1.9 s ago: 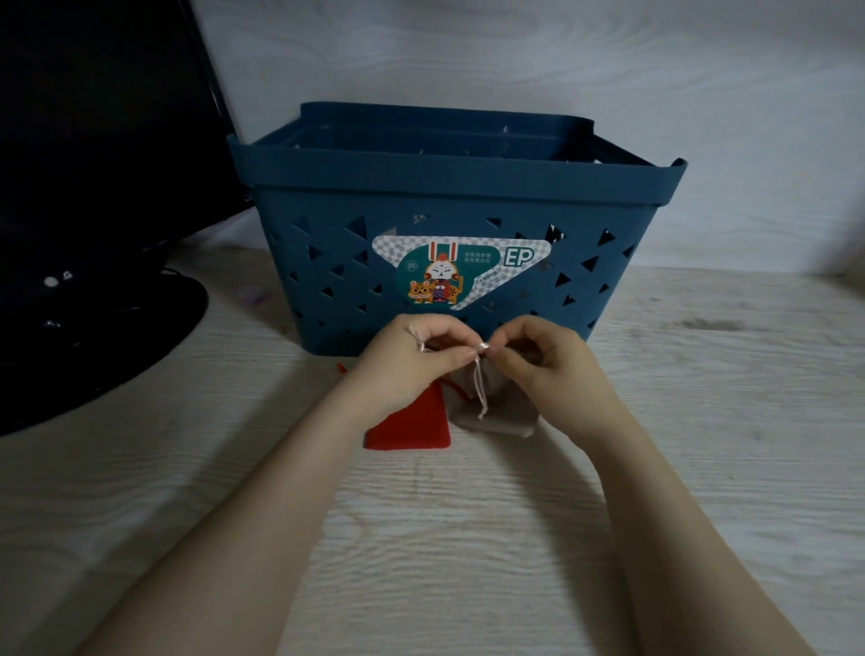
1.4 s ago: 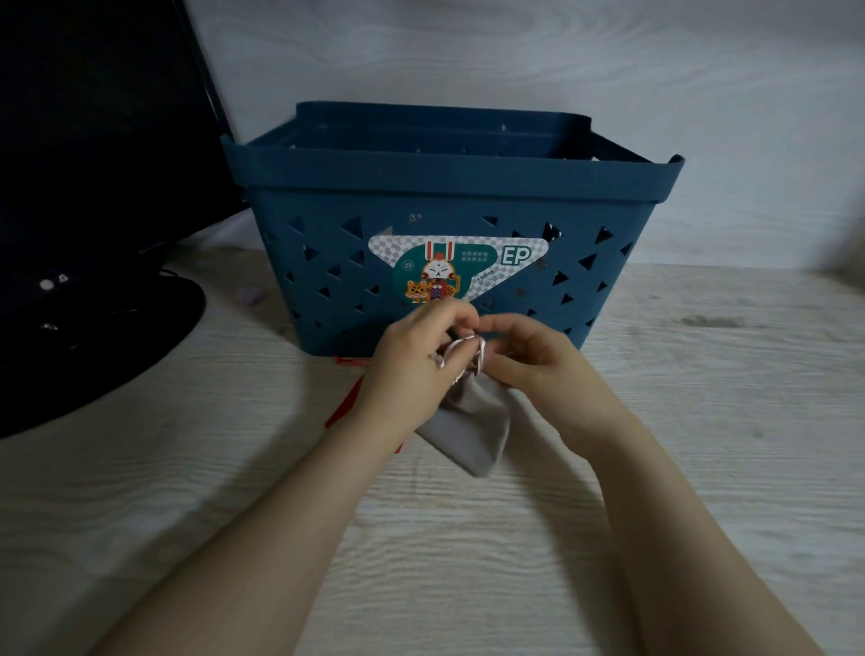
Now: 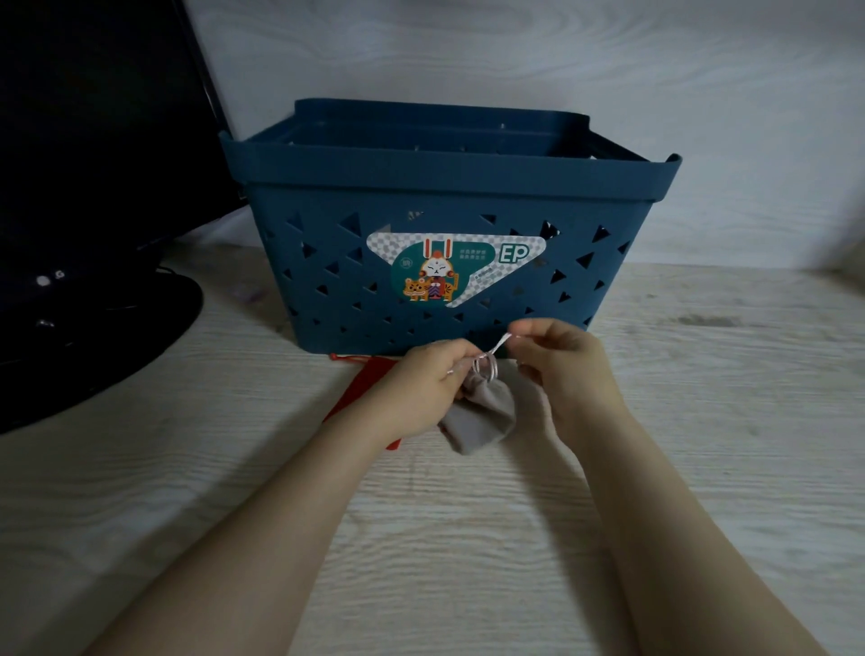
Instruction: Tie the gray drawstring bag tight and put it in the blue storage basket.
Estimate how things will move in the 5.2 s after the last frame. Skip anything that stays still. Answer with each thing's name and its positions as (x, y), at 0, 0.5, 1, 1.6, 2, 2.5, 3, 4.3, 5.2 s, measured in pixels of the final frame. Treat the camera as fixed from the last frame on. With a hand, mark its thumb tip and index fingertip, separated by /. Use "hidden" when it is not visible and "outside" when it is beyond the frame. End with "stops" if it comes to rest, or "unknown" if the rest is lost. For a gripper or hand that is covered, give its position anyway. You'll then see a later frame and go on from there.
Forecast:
gray drawstring bag: (478, 413) (486, 381) (460, 404) (470, 411) (490, 401) (460, 455) (476, 429) (467, 400) (474, 376)
left hand: (469, 355)/(489, 357) (434, 326)/(448, 350) (464, 319)/(466, 351) (494, 356)/(498, 352) (487, 329)/(484, 348) (513, 380)/(490, 410) (476, 338)/(473, 374) (463, 339)/(458, 344) (483, 327)/(485, 327)
right hand: (508, 341)/(507, 331) (564, 319)/(547, 317) (479, 345)/(472, 353) (486, 333)/(476, 342) (540, 307)/(518, 298) (521, 299)/(501, 287) (488, 340)/(473, 310) (481, 337)/(480, 344) (492, 330)/(493, 348)

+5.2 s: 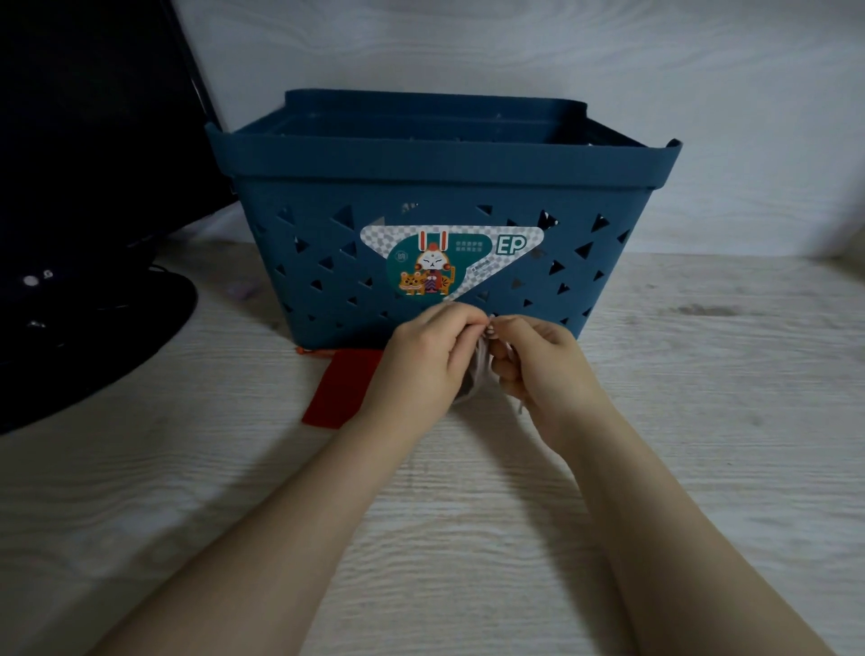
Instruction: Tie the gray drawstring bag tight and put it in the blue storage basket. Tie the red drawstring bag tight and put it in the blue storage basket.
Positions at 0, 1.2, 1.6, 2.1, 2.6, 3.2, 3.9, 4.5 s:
gray drawstring bag: (472, 371) (484, 375) (483, 361) (443, 365) (500, 360) (477, 64) hidden hidden
red drawstring bag: (342, 388) (342, 388) (342, 388) (342, 388) (342, 388) (342, 388) (342, 388) (365, 422)
left hand: (480, 321)/(483, 320) (456, 328)/(466, 332) (457, 306)/(472, 316) (457, 300)/(462, 315) (495, 341)/(493, 338) (426, 54)/(439, 1) (406, 239)/(430, 254) (379, 375)/(365, 343)
right hand: (489, 323)/(491, 342) (469, 332)/(463, 338) (474, 310)/(479, 297) (477, 317)/(454, 330) (512, 294)/(529, 330) (531, 151)/(509, 171) (511, 230)/(485, 251) (457, 372)/(448, 391)

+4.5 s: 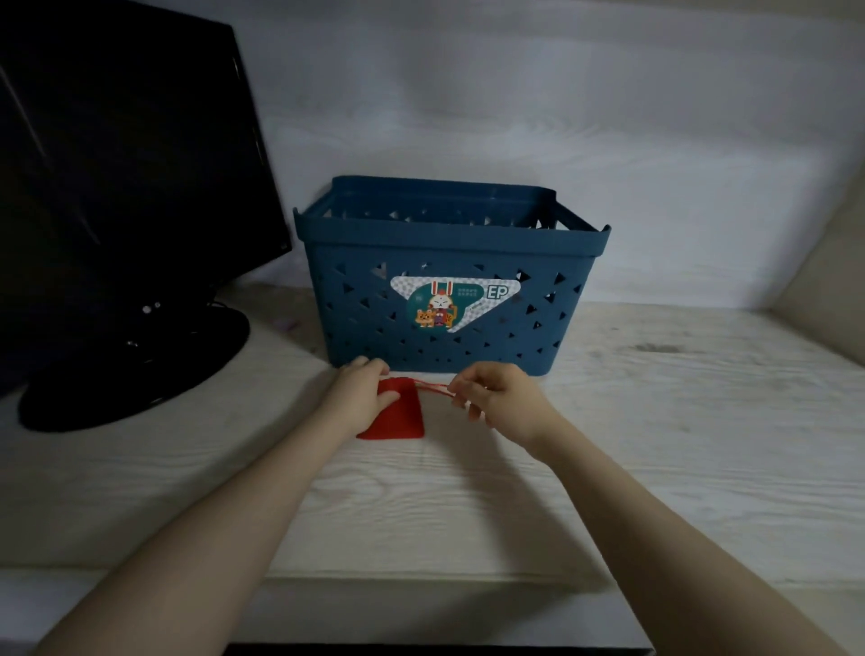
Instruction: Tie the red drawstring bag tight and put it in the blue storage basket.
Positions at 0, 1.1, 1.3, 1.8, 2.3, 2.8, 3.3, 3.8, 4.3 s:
red drawstring bag: (395, 410) (479, 374) (482, 377) (448, 375) (478, 396) (473, 368) (471, 385) (482, 388) (484, 385)
left hand: (396, 390)/(385, 365) (445, 357)/(446, 362) (435, 343)/(440, 356) (407, 328)/(408, 341) (453, 343)/(453, 355) (443, 334)/(435, 348) (458, 352)/(459, 365) (485, 380)/(482, 391) (468, 365)/(462, 378)
right hand: (458, 381)/(451, 394) (492, 350)/(492, 361) (507, 350)/(493, 360) (512, 345)/(512, 371) (519, 331)/(513, 346) (552, 325)/(541, 337) (460, 362)/(448, 369) (479, 347)/(468, 359) (513, 336)/(502, 346)

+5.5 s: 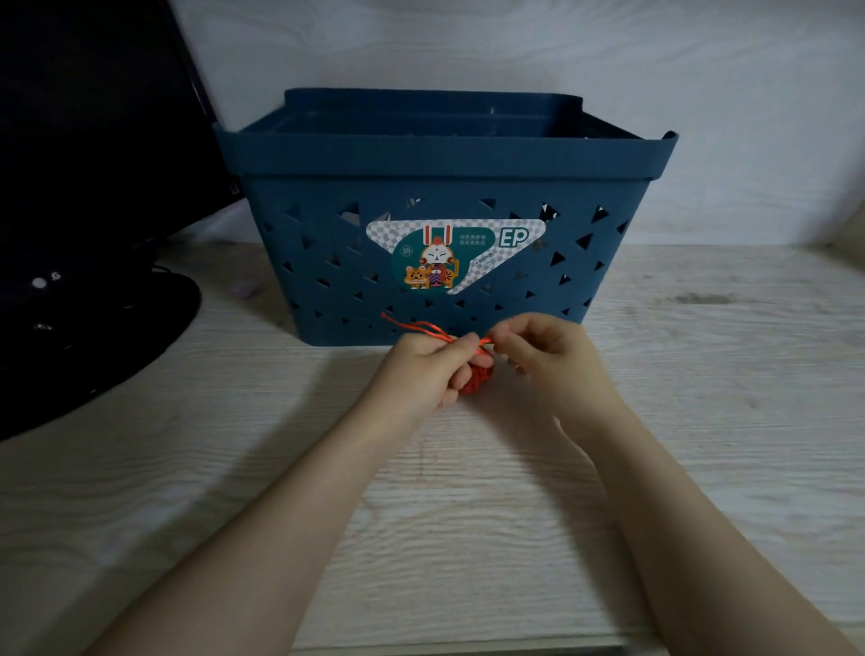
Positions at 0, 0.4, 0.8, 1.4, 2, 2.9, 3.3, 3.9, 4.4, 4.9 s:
red drawstring bag: (476, 376) (467, 361) (481, 369) (480, 375) (474, 387) (493, 335) (478, 377) (472, 390) (486, 386) (487, 373)
left hand: (472, 334)/(489, 365) (464, 324)/(479, 337) (480, 340)/(485, 345) (474, 349)/(478, 345) (483, 335)/(495, 319) (431, 294)/(439, 334) (457, 315)/(473, 328) (454, 306)/(471, 312) (485, 341)/(493, 360) (454, 332)/(453, 361)
right hand: (493, 329)/(487, 336) (479, 344)/(477, 338) (487, 340)/(467, 333) (486, 355)/(487, 360) (497, 314)/(477, 340) (564, 302)/(561, 304) (470, 336)/(460, 355) (454, 347)/(449, 366) (502, 311)/(475, 330) (517, 298)/(488, 307)

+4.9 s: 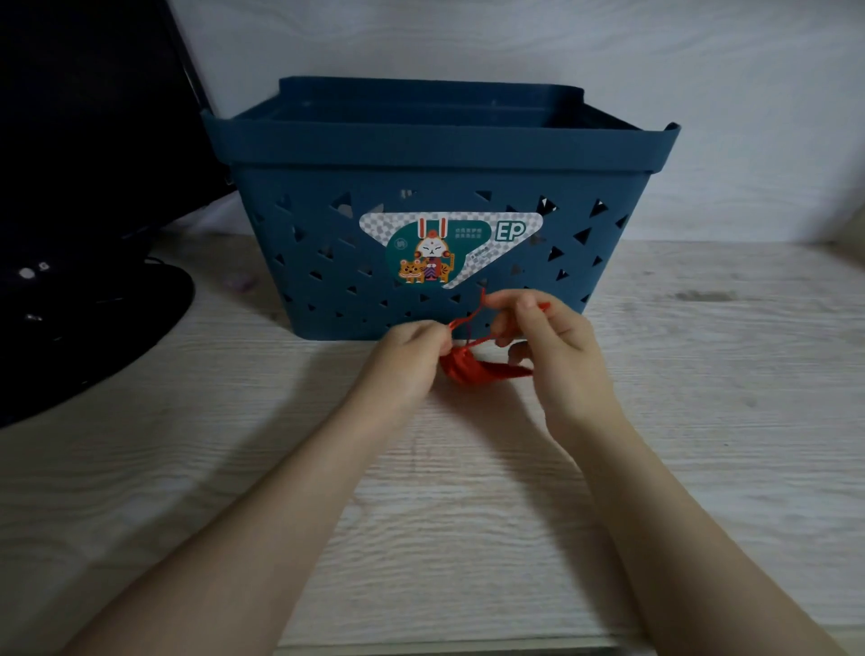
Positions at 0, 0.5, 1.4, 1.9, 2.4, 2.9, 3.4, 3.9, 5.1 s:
red drawstring bag: (481, 369) (493, 390) (487, 379) (510, 343) (487, 351) (471, 364) (467, 369) (479, 380) (478, 371)
left hand: (448, 328)/(447, 356) (473, 345)/(451, 379) (464, 328)/(474, 359) (471, 334)/(483, 334) (467, 331)/(473, 324) (461, 324)/(470, 320) (450, 334)/(458, 330) (462, 337)/(472, 331) (454, 324)/(453, 328)
right hand: (513, 293)/(482, 303) (491, 307)/(471, 297) (475, 332)/(472, 339) (479, 340)/(480, 348) (484, 324)/(466, 312) (469, 338)/(460, 330) (467, 349)/(471, 316) (472, 339)/(458, 339) (486, 329)/(485, 336)

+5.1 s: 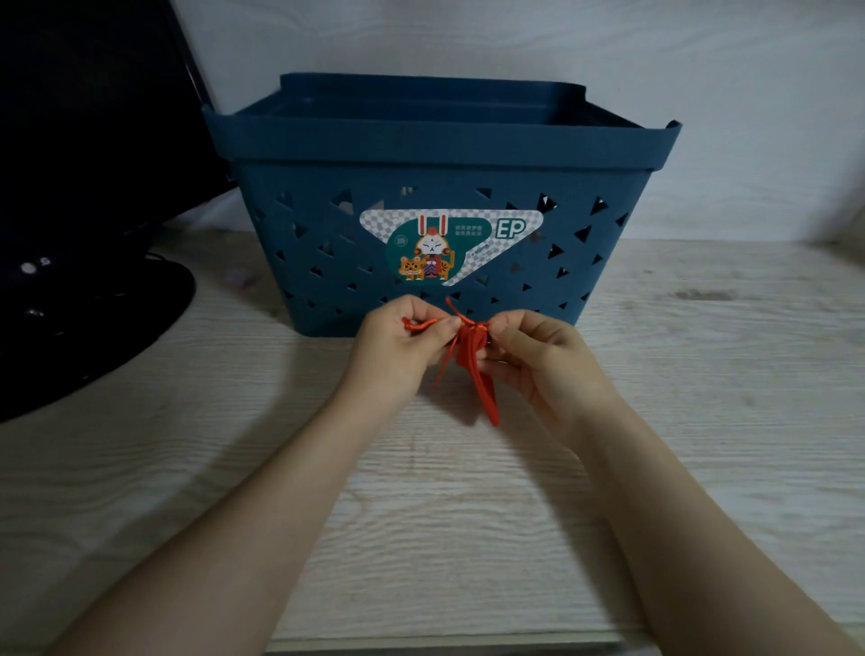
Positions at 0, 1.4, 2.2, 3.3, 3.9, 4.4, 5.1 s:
red drawstring bag: (477, 368) (487, 321) (461, 353) (480, 384) (460, 389) (480, 399) (477, 325)
left hand: (454, 321)/(452, 326) (444, 307)/(445, 316) (459, 308)/(462, 307) (487, 345)/(494, 330) (452, 328)/(448, 355) (477, 339)/(481, 368) (466, 323)/(476, 325)
right hand: (486, 326)/(485, 333) (540, 289)/(540, 293) (479, 329)/(470, 340) (489, 314)/(486, 328) (502, 311)/(488, 312) (482, 312)/(475, 284) (486, 342)/(478, 362)

